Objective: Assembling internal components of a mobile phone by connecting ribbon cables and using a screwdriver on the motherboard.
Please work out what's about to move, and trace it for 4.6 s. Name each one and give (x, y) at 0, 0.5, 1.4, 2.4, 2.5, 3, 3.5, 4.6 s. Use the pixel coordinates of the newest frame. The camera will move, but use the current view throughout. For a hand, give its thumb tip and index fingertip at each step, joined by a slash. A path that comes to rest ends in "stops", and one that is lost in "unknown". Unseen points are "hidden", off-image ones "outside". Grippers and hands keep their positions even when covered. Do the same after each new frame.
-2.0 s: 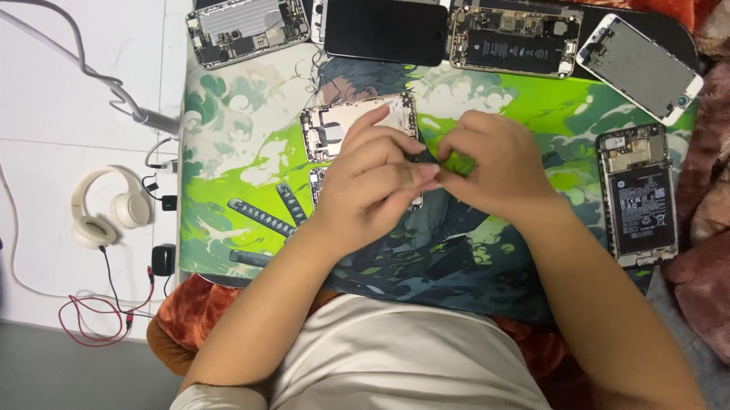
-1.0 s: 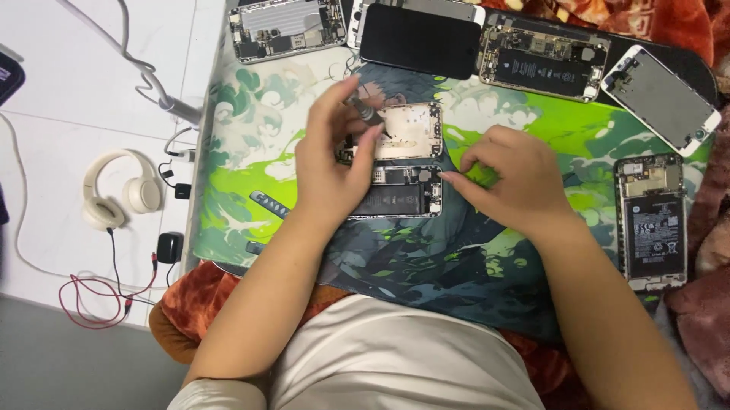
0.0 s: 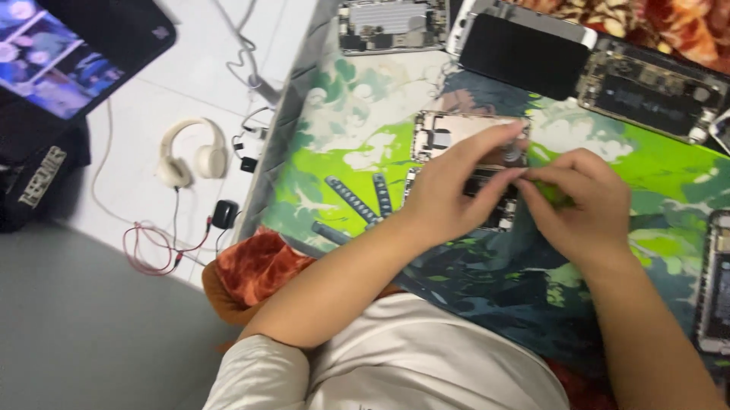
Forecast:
silver precision screwdriver: (513, 151) (504, 152) (487, 153) (513, 185) (513, 185) (513, 186) (511, 183) (517, 195)
left hand: (513, 174)/(518, 129) (516, 188)/(550, 160) (495, 173)/(489, 125) (512, 203)/(526, 168) (513, 204)/(528, 168) (513, 205)/(523, 169) (517, 200)/(520, 160) (522, 207)/(534, 179)
right hand: (522, 179)/(525, 174) (534, 186)/(540, 191) (492, 241)/(525, 193) (493, 234)/(525, 194) (493, 234)/(524, 194) (492, 236)/(523, 195) (515, 209)/(518, 209) (503, 233)/(523, 204)

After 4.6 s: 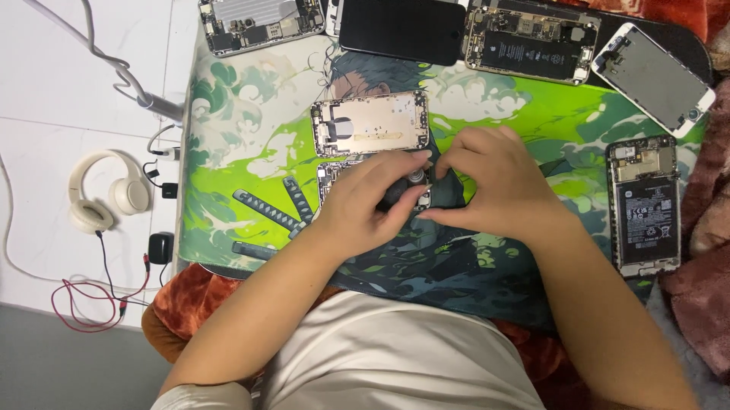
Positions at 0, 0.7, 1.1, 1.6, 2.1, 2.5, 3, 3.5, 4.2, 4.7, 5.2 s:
silver precision screwdriver: (416, 175) (432, 185) (433, 188) (434, 190) (429, 178) (430, 182) (373, 130) (325, 105) (329, 114) stops
left hand: (426, 185)/(427, 156) (435, 196)/(452, 195) (423, 199)/(450, 199) (454, 216)/(450, 205) (441, 187)/(418, 203) (436, 189)/(435, 204) (377, 148)/(365, 112) (343, 121)/(296, 73) (347, 132)/(307, 79) stops
right hand: (425, 211)/(437, 178) (428, 197)/(441, 171) (434, 204)/(440, 179) (417, 207)/(443, 179) (432, 205)/(442, 181) (437, 204)/(455, 183) (418, 218)/(431, 149) (414, 214)/(416, 149) (418, 218)/(419, 156) stops

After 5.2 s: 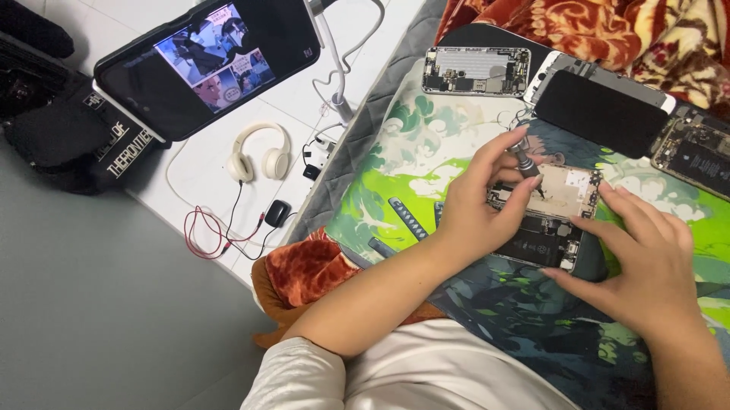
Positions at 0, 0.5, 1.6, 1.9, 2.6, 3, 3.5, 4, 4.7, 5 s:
silver precision screwdriver: (525, 163) (524, 163) (519, 161) (518, 162) (522, 163) (525, 163) (528, 167) (532, 165) (546, 185) (544, 183)
left hand: (533, 182)/(522, 132) (533, 182)/(521, 133) (521, 180)/(524, 132) (521, 185)/(522, 132) (522, 187)/(524, 133) (527, 188)/(523, 132) (523, 184)/(515, 132) (532, 173)/(512, 117) (550, 198)/(546, 133) (555, 194)/(543, 138)

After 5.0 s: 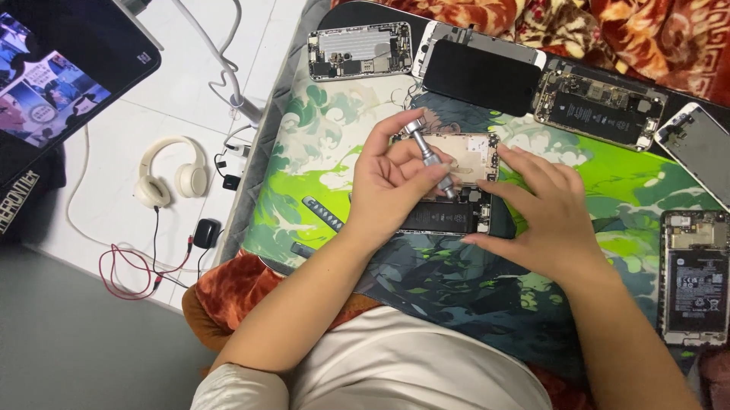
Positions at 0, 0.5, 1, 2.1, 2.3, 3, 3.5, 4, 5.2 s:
silver precision screwdriver: (432, 159) (415, 141) (439, 146) (480, 175) hidden hidden hidden hidden (477, 192)
left hand: (443, 169)/(423, 114) (423, 158)/(412, 116) (448, 158)/(443, 126) (480, 192)/(491, 154) (482, 206)/(512, 183) (477, 215)/(522, 197) (488, 199)/(513, 177) (487, 196)/(503, 159) (474, 212)/(482, 168)
right hand: (465, 242)/(479, 186) (466, 242)/(479, 186) (466, 240)/(480, 186) (487, 193)/(489, 191) (490, 201)/(488, 180) (491, 207)/(497, 169) (494, 199)/(491, 194) (491, 198)/(493, 194) (473, 235)/(487, 182)

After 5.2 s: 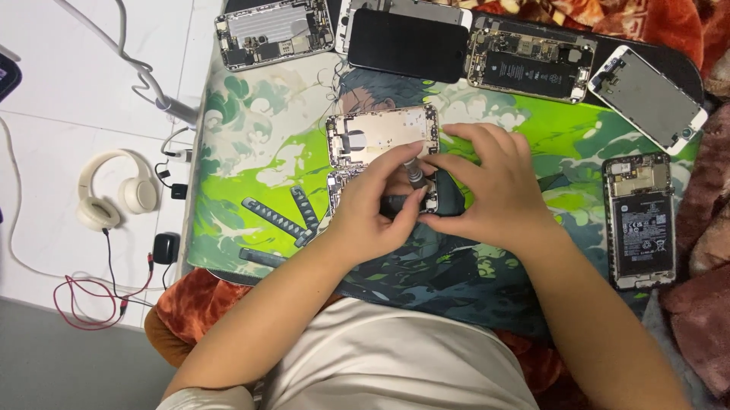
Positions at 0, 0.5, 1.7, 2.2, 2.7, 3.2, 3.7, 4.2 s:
silver precision screwdriver: (414, 172) (422, 182) (446, 201) (345, 118) (357, 121) (357, 119) (355, 119) (347, 119)
left hand: (416, 192)/(415, 146) (427, 196)/(436, 156) (445, 226)/(460, 215) (355, 130)/(321, 88) (371, 134)/(346, 93) (368, 129)/(340, 90) (366, 130)/(337, 90) (363, 132)/(327, 92)
right hand: (423, 214)/(426, 159) (426, 208)/(434, 163) (422, 205)/(434, 163) (425, 212)/(424, 161) (425, 215)/(425, 162) (423, 210)/(425, 161) (422, 189)/(428, 153) (394, 142)/(396, 144)

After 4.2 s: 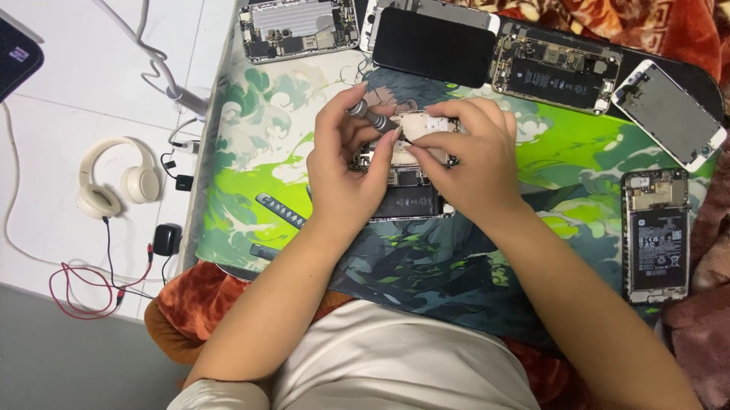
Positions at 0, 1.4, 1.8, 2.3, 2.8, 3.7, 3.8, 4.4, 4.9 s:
silver precision screwdriver: (374, 118) (392, 133) (432, 135) (432, 137) (374, 132) (416, 158) (423, 168) (430, 174) (377, 134)
left hand: (389, 133)/(358, 90) (403, 146)/(387, 106) (414, 168)/(439, 148) (415, 169)/(437, 144) (385, 145)/(341, 100) (426, 179)/(414, 136) (428, 184)/(425, 145) (431, 188)/(435, 152) (389, 150)/(348, 107)
right hand: (416, 144)/(418, 146) (419, 149)/(421, 152) (433, 148)/(427, 144) (438, 156)/(430, 145) (437, 184)/(451, 149) (440, 187)/(442, 180) (442, 187)/(445, 181) (441, 195)/(445, 178) (466, 175)/(477, 186)

